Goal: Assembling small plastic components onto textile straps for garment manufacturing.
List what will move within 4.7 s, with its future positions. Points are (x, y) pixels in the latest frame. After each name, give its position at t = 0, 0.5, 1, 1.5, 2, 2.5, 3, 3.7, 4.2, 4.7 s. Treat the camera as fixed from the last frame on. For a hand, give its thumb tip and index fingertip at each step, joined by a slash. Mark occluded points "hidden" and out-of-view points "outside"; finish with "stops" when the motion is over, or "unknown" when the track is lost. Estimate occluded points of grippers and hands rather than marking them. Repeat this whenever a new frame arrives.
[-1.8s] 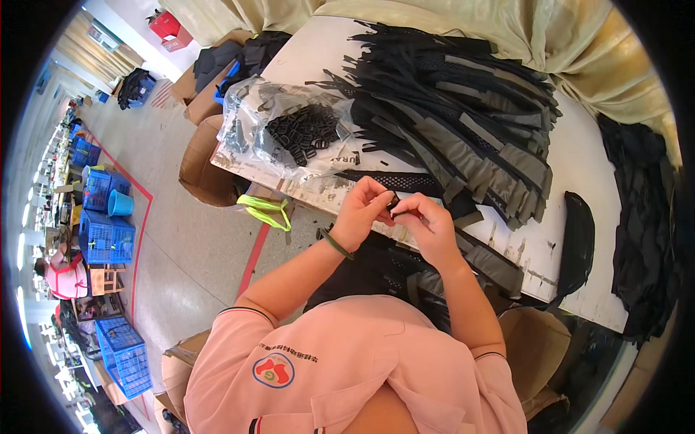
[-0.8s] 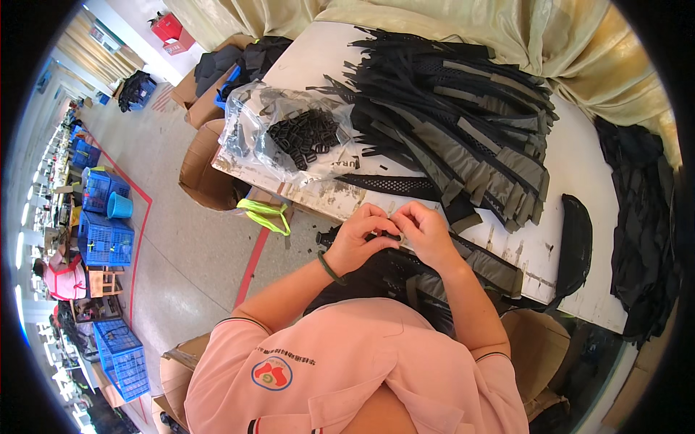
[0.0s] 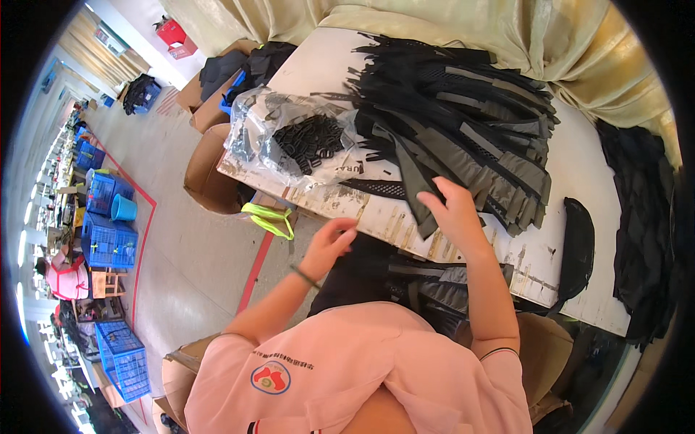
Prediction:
black and olive mesh strap: (413, 179) (440, 234) (450, 247) (462, 253) (473, 259) (473, 268) (472, 266) (469, 262) (466, 254) (463, 248)
small black plastic buckle: hidden hidden hidden hidden (364, 184) (380, 208) (382, 204) (384, 210) stops
left hand: (354, 235)/(351, 219) (359, 182)/(365, 185) (379, 217)/(379, 214) (335, 150)/(328, 138) (366, 189)/(367, 180) (377, 207)/(376, 197) (376, 215)/(374, 204) (376, 219)/(374, 214) (372, 207)/(379, 213) (378, 206)/(375, 207)
right hand: (424, 198)/(432, 192) (503, 290)/(506, 280) (376, 208)/(376, 194) (386, 205)/(386, 196) (391, 206)/(386, 203) (390, 215)/(386, 218) (392, 212)/(386, 211) (391, 220)/(386, 214) (388, 229)/(386, 221) (390, 226)/(400, 216)

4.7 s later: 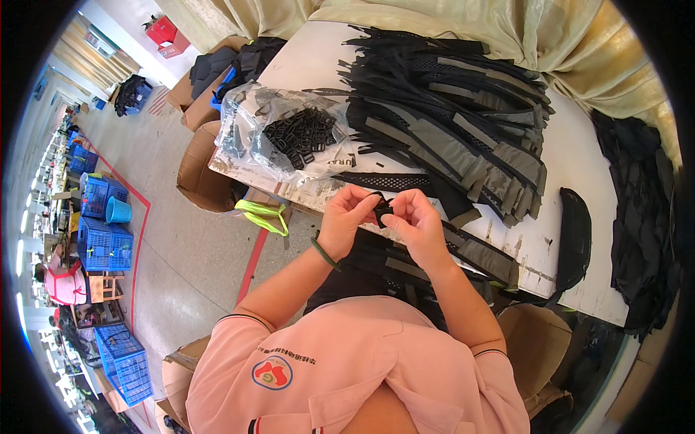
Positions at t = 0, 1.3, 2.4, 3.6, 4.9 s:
black and olive mesh strap: (462, 241) (467, 240) (410, 270) stops
black and olive mesh strap: hidden hidden (436, 246) (461, 256) (472, 260)
small black plastic buckle: (381, 206) (393, 224) hidden hidden hidden
left hand: (374, 199)/(372, 200) (387, 236)/(388, 225) (397, 191)/(417, 194) (313, 149)/(309, 138) (379, 210)/(390, 204)
right hand: (387, 219)/(397, 208) (399, 216)/(402, 213) (482, 285)/(481, 280) (386, 209)/(380, 200) (395, 227)/(390, 229)

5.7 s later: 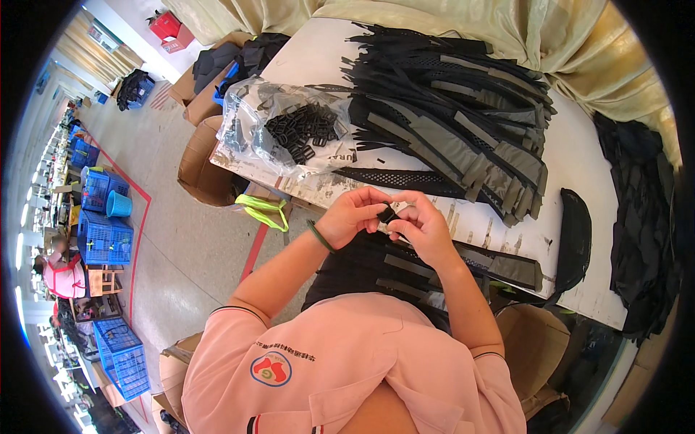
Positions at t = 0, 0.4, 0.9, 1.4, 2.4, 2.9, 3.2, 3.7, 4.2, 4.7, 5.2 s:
black and olive mesh strap: (469, 256) (468, 251) (461, 238) (464, 242) (431, 267) (409, 264) stops
black and olive mesh strap: hidden hidden (429, 138) (429, 138) (429, 138) (410, 210) (439, 218) (455, 236) (467, 248) (481, 252) (480, 252)
small black plastic buckle: (387, 214) (388, 204) (393, 209) (394, 221) (341, 243) hidden hidden hidden hidden hidden hidden
left hand: (382, 208)/(389, 201) (383, 206)/(386, 205) (389, 209)/(385, 205) (394, 235)/(395, 220) (349, 254)/(342, 241) (379, 161)/(398, 169) (369, 169)/(367, 175) (386, 219)/(386, 219) (322, 146)/(320, 137) (375, 209)/(381, 197) (381, 209)/(391, 203)
right hand: (394, 223)/(393, 211) (399, 218)/(398, 213) (392, 222)/(406, 215) (404, 214)/(405, 211) (452, 158)/(461, 149) (439, 242)/(440, 232) (505, 274)/(507, 264) (379, 195)/(381, 185) (386, 201)/(383, 197) (402, 206)/(400, 209) (396, 224)/(394, 225)

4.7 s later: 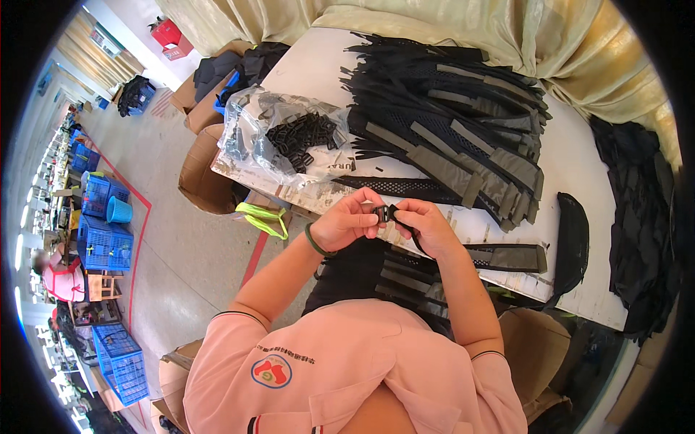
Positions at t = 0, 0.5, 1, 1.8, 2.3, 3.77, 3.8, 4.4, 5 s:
black and olive mesh strap: (478, 257) (477, 256) (471, 253) (462, 236) (465, 241) (419, 267) stops
small black plastic buckle: (380, 214) (384, 224) (384, 223) (393, 213) (395, 228) hidden hidden hidden hidden
left hand: (374, 217)/(379, 205) (379, 217)/(389, 210) (382, 209)/(387, 202) (387, 212)/(384, 210) (393, 237)/(395, 227) (390, 202)/(386, 208) (391, 206)/(388, 210) (335, 143)/(330, 133) (365, 195)/(367, 187)
right hand: (400, 213)/(398, 216) (395, 231)/(393, 232) (391, 230)/(389, 222) (390, 227)/(407, 219) (405, 216)/(405, 214) (414, 216)/(419, 195) (391, 212)/(395, 191) (384, 220)/(382, 215) (388, 218)/(382, 215)

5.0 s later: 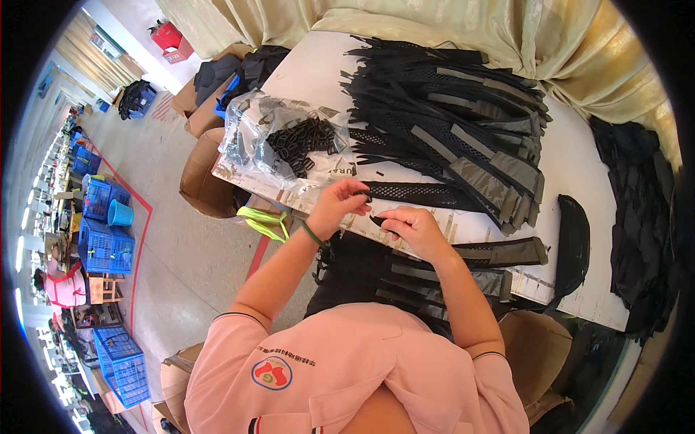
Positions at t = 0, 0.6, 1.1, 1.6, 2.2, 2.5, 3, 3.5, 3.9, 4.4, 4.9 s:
black and olive mesh strap: (476, 255) (478, 258) (480, 258) (477, 257) (476, 257) (475, 256) (465, 250) (461, 246) stops
small black plastic buckle: (364, 195) (382, 219) (390, 214) (389, 221) (391, 221) (390, 219) (393, 212) (398, 222) (395, 228) (395, 231) (394, 234)
left hand: (364, 199)/(367, 191) (379, 221)/(380, 209) (381, 225)/(384, 214) (377, 231)/(384, 218) (380, 233)/(385, 221) (378, 225)/(384, 220) (391, 211)/(391, 212) (393, 223)/(393, 217) (393, 242)/(396, 224) (391, 231)/(394, 224) (392, 245)/(396, 233)
right hand: (388, 222)/(382, 219) (392, 224)/(387, 228) (399, 219)/(391, 218) (394, 231)/(389, 235) (398, 228)/(396, 230) (397, 227)/(398, 217) (399, 230)/(399, 226) (394, 232)/(409, 223) (395, 235)/(414, 229) (393, 233)/(413, 230) (406, 228)/(406, 221)

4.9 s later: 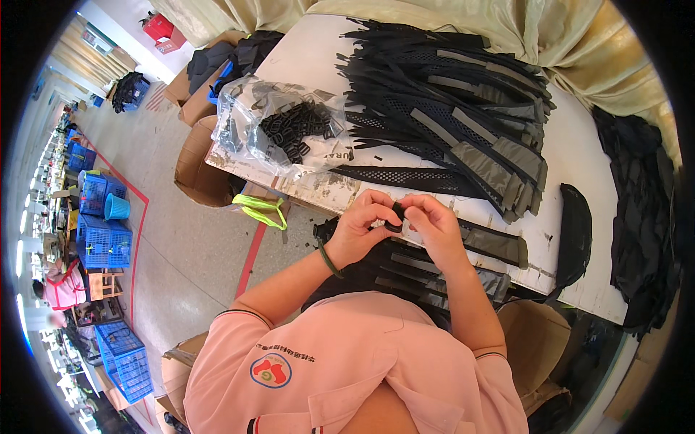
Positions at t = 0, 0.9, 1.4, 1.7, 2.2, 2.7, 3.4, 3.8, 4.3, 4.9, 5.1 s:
black and olive mesh strap: (469, 234) (421, 269) stops
black and olive mesh strap: (437, 130) (437, 130) (434, 171) (464, 216) (469, 228) (466, 230) (470, 232) (472, 233) (476, 236) (483, 240) (483, 240)
small black plastic buckle: hidden hidden hidden hidden hidden hidden hidden hidden hidden (375, 195) (386, 203)
left hand: (392, 232)/(396, 220) (374, 233)/(373, 226) (411, 174)/(426, 183) (387, 157)/(397, 159) (381, 192)/(379, 186) (314, 150)/(303, 145) (307, 155)/(303, 147) (304, 156)/(303, 148) (299, 159)/(295, 151) (371, 193)/(381, 186) (380, 197)/(392, 189)
right hand: (406, 215)/(406, 207) (463, 159)/(471, 148) (457, 203)/(471, 193) (508, 265)/(513, 252) (387, 199)/(385, 176) (385, 198)/(382, 188) (384, 195)/(384, 188) (387, 196)/(386, 189) (390, 198)/(388, 194) (402, 201)/(398, 200) (401, 207)/(397, 207)

